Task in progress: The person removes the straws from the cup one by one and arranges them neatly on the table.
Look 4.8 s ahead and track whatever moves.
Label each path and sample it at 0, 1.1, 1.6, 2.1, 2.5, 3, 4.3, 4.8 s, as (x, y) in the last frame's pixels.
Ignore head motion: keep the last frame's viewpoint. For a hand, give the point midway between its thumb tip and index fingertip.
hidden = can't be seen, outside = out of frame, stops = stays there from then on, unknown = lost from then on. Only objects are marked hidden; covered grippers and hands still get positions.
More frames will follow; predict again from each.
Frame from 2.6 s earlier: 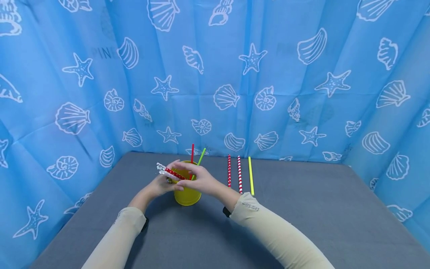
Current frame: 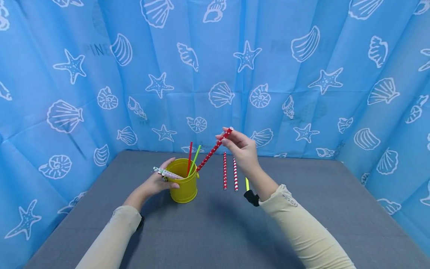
red straw with small white spots: (214, 149) (245, 165) (252, 159) (255, 168) (255, 170) stops
right hand: (226, 135) (245, 148) (253, 148) (256, 156) (257, 160) (255, 165) (255, 172) (257, 171)

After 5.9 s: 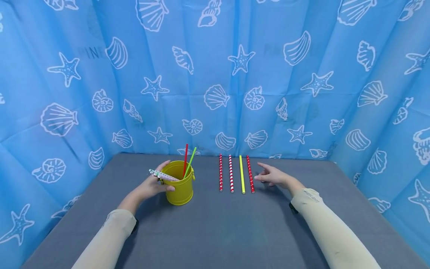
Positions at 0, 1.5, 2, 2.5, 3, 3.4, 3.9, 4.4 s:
pale pink straw: (169, 178) (169, 178) (169, 178) (169, 178) (168, 177) (176, 176) (190, 167) (204, 157)
right hand: (260, 171) (207, 172) (182, 174) (172, 174) (168, 178) (175, 176) (191, 164) (213, 145)

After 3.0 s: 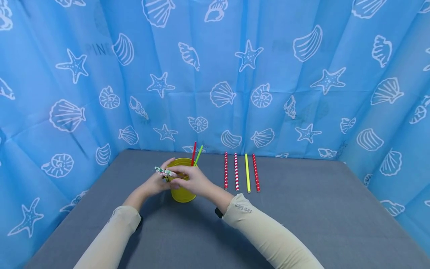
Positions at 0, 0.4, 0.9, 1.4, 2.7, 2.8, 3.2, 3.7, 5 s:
pale pink straw: (173, 175) (181, 173) (195, 166) (209, 155) (251, 176) (251, 174) (252, 170) (263, 167) (264, 175)
right hand: (173, 176) (180, 174) (195, 163) (219, 143) (251, 149) (252, 151) (255, 154) (263, 155) (264, 164)

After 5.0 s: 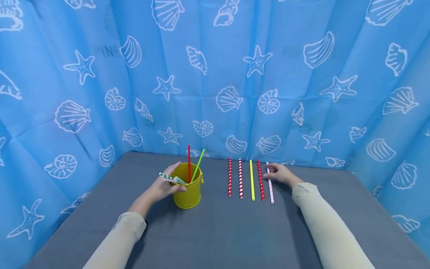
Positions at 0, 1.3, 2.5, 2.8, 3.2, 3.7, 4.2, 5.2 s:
pale pink straw: (270, 182) (281, 184) (283, 187) (279, 188) stops
right hand: (270, 171) (271, 181) (274, 179) (275, 179) (270, 172) (247, 167) (225, 171) (186, 178)

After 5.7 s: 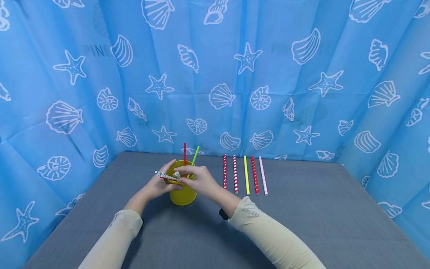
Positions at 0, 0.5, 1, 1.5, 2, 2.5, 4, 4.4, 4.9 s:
green and white striped straw: (178, 176) (191, 170) (212, 159) (238, 172) (250, 176) (259, 170) (274, 176) stops
right hand: (180, 176) (193, 170) (220, 152) (241, 147) (248, 156) (259, 157) (274, 165) (273, 168) (275, 171)

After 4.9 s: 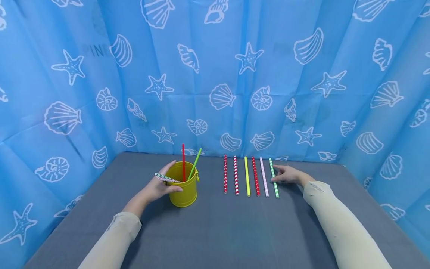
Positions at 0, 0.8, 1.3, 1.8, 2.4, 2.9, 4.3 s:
right hand: (277, 172) (277, 177) (277, 176) (280, 176) (276, 173) (258, 162) (183, 180)

